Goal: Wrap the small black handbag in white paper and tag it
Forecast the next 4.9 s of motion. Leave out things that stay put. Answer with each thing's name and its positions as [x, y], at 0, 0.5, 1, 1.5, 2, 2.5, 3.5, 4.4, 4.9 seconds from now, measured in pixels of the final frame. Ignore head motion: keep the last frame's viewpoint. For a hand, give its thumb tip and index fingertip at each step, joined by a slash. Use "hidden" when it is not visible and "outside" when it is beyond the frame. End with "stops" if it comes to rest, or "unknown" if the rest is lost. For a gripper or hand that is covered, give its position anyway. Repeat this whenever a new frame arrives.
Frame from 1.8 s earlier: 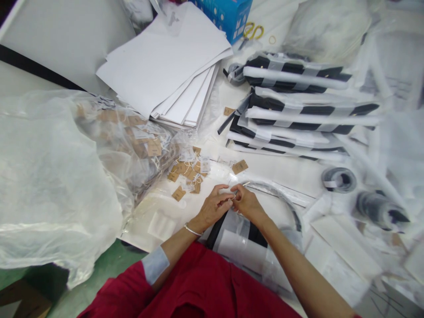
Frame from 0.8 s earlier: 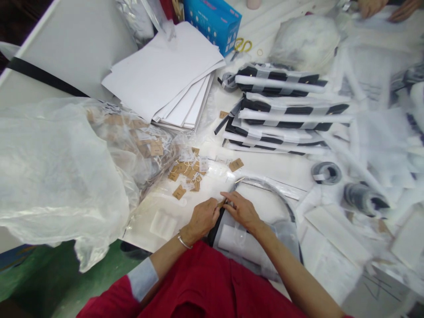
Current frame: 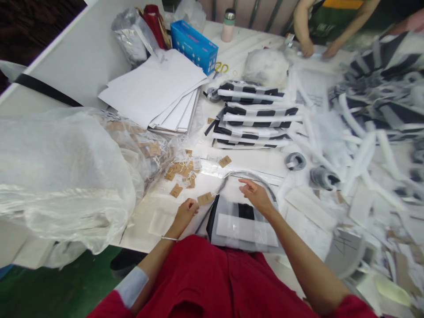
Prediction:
small black handbag with white wrapping: [243, 224] [243, 224] [233, 221] [235, 221] [233, 219] [232, 219] [233, 219] stops
left hand: [198, 204]/[196, 208] [215, 218]/[210, 216] [203, 212]/[202, 196] [211, 233]/[218, 208] [213, 230]/[220, 206] [212, 227]/[221, 212] [216, 230]/[228, 218] [215, 233]/[230, 221] [214, 234]/[230, 220]
right hand: [242, 188]/[239, 182] [277, 231]/[275, 230] [266, 237]/[276, 225] [243, 251]/[256, 229] [240, 244]/[251, 218] [236, 245]/[245, 220] [239, 242]/[242, 225] [237, 243]/[247, 227] [244, 233]/[245, 218]

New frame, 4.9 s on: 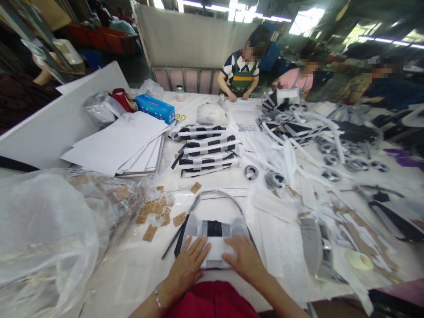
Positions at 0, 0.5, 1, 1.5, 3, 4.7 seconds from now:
coiled strap in white wrap: [251, 172] [251, 172] [253, 177] [216, 207] [212, 212] [212, 212]
left hand: [199, 272]/[211, 246] [200, 277]/[210, 248] [200, 274]/[209, 253] [202, 267]/[210, 250] [201, 287]/[209, 265] [206, 261]/[204, 252]
right hand: [226, 255]/[224, 238] [257, 178]/[250, 177] [251, 172]/[248, 173] [217, 201]/[218, 198] [228, 214]/[227, 204] [300, 246]/[292, 244]

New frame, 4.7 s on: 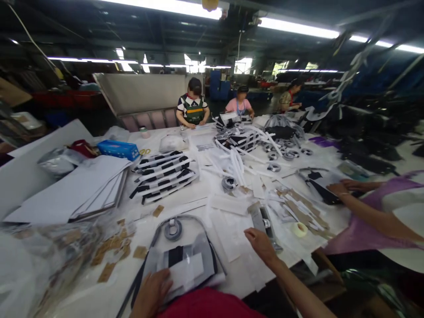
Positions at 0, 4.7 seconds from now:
left hand: [168, 282]/[169, 275] [161, 286]/[178, 279]
right hand: [246, 233]/[243, 234] [162, 271]/[168, 255]

